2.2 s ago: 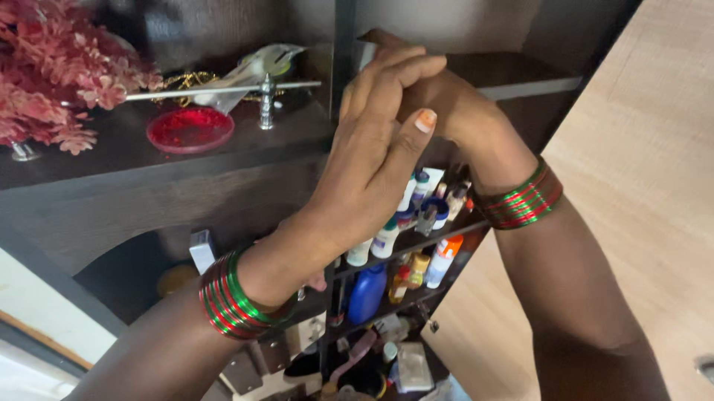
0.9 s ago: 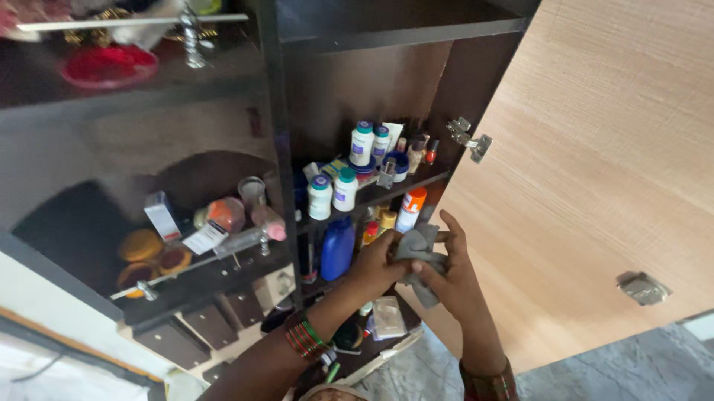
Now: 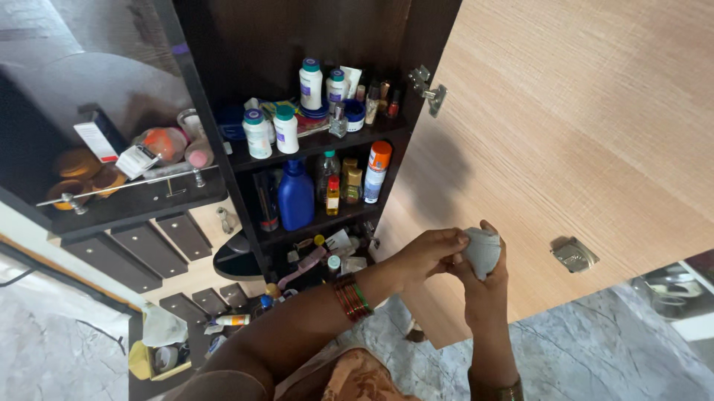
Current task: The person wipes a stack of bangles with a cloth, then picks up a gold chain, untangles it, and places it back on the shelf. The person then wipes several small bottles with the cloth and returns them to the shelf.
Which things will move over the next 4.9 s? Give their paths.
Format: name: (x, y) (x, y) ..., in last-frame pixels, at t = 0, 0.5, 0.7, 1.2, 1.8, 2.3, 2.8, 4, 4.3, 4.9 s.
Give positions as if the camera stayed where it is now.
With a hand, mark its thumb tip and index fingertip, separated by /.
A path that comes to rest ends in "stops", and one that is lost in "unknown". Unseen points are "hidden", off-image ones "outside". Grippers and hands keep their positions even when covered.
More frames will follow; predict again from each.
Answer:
grey cloth: (481, 251) (453, 242) (434, 229) (335, 185) (255, 101) (247, 102) (322, 149) (420, 198) (470, 216) (463, 206)
white powder bottle with teal cap: (286, 129) (286, 129) (286, 129) (286, 129) (286, 129) (282, 128) (324, 170) (415, 198) (421, 213) (427, 219)
left hand: (461, 236)/(475, 245) (426, 230)/(419, 212) (382, 195)/(377, 180) (315, 189)/(321, 180) (258, 167)/(260, 139) (260, 174)/(257, 139) (283, 179)/(263, 127) (411, 212)/(409, 194) (416, 196)/(431, 207) (413, 201)/(432, 190)
right hand: (458, 258)/(480, 227) (442, 258)/(450, 222) (416, 245)/(434, 211) (326, 203)/(335, 165) (253, 113)/(240, 81) (231, 109)/(244, 87) (301, 151)/(311, 138) (416, 202)/(422, 182) (469, 218)/(490, 205) (472, 203)/(470, 188)

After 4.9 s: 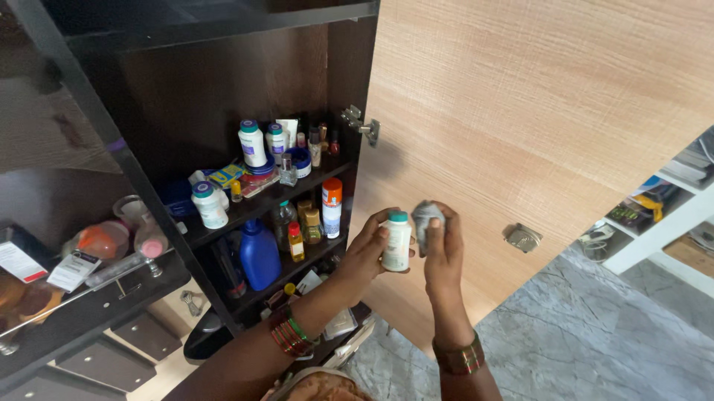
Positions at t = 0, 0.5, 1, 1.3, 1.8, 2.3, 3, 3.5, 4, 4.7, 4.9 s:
grey cloth: (427, 223) (400, 226) (391, 224) (384, 231) (411, 224) (391, 241) (414, 232) (424, 232) (359, 245) (383, 231) (372, 247)
white powder bottle with teal cap: (396, 242) (377, 243) (374, 243) (369, 222) (367, 238) (374, 238) (375, 255) (367, 256) (362, 223) (367, 221) (369, 215)
left hand: (383, 230)/(396, 215) (375, 224)/(379, 220) (368, 222)/(379, 219) (350, 211)/(364, 202) (375, 233)/(368, 219) (383, 251)/(382, 218) (385, 268)/(384, 244) (378, 254)/(368, 238) (340, 210)/(359, 199) (364, 214)/(366, 207) (351, 205)/(366, 203)
right hand: (435, 218)/(428, 205) (402, 223)/(407, 205) (387, 228)/(390, 211) (377, 244)/(380, 226) (411, 229)/(423, 207) (387, 246)/(386, 229) (415, 245)/(408, 232) (428, 245)/(417, 225) (352, 279)/(351, 250) (382, 246)/(383, 218) (378, 266)/(369, 236)

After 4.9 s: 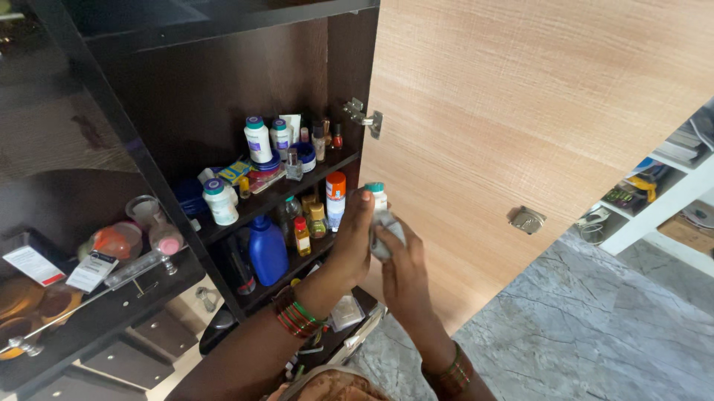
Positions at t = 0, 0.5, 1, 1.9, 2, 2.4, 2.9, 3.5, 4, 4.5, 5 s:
grey cloth: (386, 235) (425, 226) (428, 248) (501, 233) (492, 240) (485, 229) (438, 226) (421, 224) (437, 233) (440, 237) (421, 241)
white powder bottle with teal cap: (377, 206) (406, 240) (410, 227) (447, 243) (448, 246) (445, 242) (409, 235) (382, 229) (390, 247) (385, 243) (384, 247)
left hand: (363, 196)/(376, 193) (408, 208)/(416, 211) (412, 214)/(420, 206) (465, 258)/(463, 227) (465, 261)/(462, 229) (459, 259)/(454, 226) (419, 248)/(411, 215) (401, 244)/(380, 218) (386, 228)/(405, 225) (376, 225)/(398, 228) (382, 233)/(396, 230)
right hand: (392, 253)/(384, 224) (425, 243)/(428, 212) (421, 262)/(438, 229) (497, 244)/(507, 222) (492, 253)/(488, 237) (497, 248)/(479, 228) (429, 240)/(434, 222) (417, 234)/(416, 228) (430, 246)/(428, 232) (429, 242)/(431, 228) (416, 244)/(416, 225)

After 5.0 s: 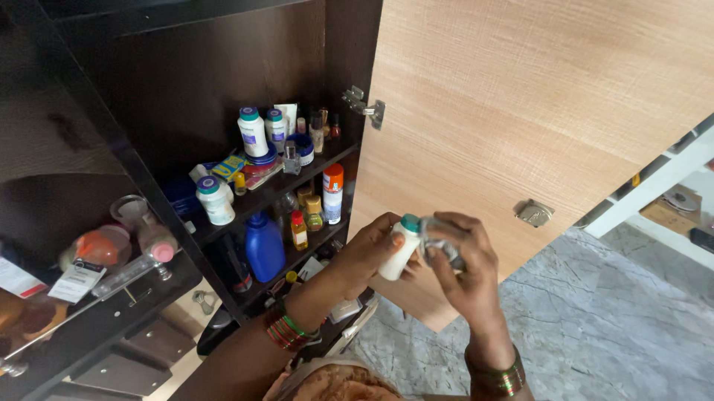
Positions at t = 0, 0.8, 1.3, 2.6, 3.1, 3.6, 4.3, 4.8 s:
grey cloth: (442, 242) (460, 227) (387, 246) (425, 241) (435, 238) (446, 248) (455, 243) (449, 255)
white powder bottle with teal cap: (400, 247) (411, 241) (381, 219) (404, 234) (417, 242) (426, 224) (439, 260) (434, 235)
left hand: (400, 234)/(411, 229) (400, 222)/(421, 227) (386, 203)/(388, 206) (399, 221)/(418, 204) (414, 229)/(430, 208) (419, 218)/(422, 192) (436, 237)/(451, 227) (428, 222)/(442, 220)
right hand: (436, 245)/(438, 226) (452, 233)/(461, 215) (392, 265)/(383, 255) (426, 247)/(422, 232) (435, 244)/(431, 227) (425, 256)/(445, 227) (451, 249)/(461, 230) (448, 262)/(441, 245)

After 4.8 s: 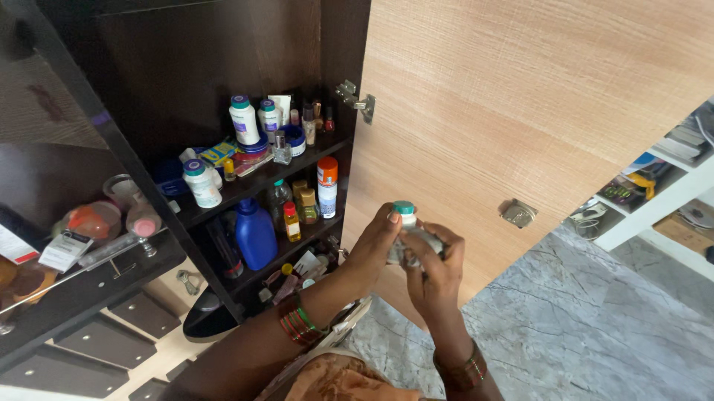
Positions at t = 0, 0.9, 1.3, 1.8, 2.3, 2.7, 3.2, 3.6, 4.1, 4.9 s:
grey cloth: (415, 246) (411, 255) (409, 228) (393, 237) (337, 244) (271, 229) (184, 162) outside outside outside
white powder bottle with teal cap: (403, 226) (414, 229) (391, 212) (375, 229) (304, 216) (213, 180) (31, 93) outside outside outside
left hand: (394, 212)/(414, 212) (396, 214)/(423, 206) (387, 202)/(398, 198) (376, 219)/(394, 211) (330, 216)/(329, 194) (255, 187)/(253, 160) (99, 120)/(88, 45) outside (133, 4)/outside (200, 3)/outside
right hand: (415, 253)/(407, 236) (410, 254)/(413, 239) (415, 235)/(416, 214) (395, 234)/(400, 215) (340, 242)/(333, 222) (257, 222)/(269, 186) (171, 143)/(164, 99) outside outside outside

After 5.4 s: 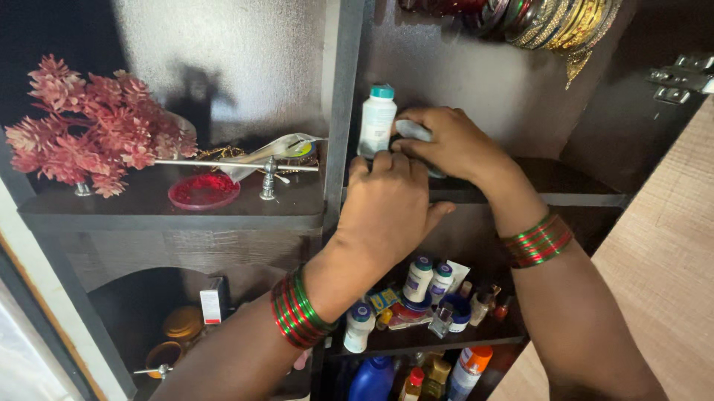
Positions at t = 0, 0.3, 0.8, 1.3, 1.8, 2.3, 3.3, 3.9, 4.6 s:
grey cloth: (414, 134) (412, 131) (415, 138) (416, 142) (416, 146) (515, 235) (442, 269) (544, 327) outside
white powder bottle with teal cap: (377, 120) (367, 118) (365, 116) (357, 124) stops
white powder bottle with teal and purple cap: (417, 280) (417, 280) (417, 280) (417, 280) (417, 280) (417, 280) (418, 270) (453, 321) (445, 361)
left hand: (446, 213)/(410, 171) (433, 212)/(408, 159) (427, 213)/(410, 169) (427, 212)/(411, 167) (425, 214)/(411, 169) (434, 209)/(422, 163) (446, 274)/(449, 247) (469, 327)/(464, 293) (398, 354)/(449, 362)
right hand: (400, 147)/(397, 128) (397, 144)/(397, 128) (408, 148)/(381, 126) (408, 158)/(378, 134) (415, 154)/(406, 141) (483, 224)/(490, 210) (439, 275)/(440, 250) (540, 310)/(541, 286) outside

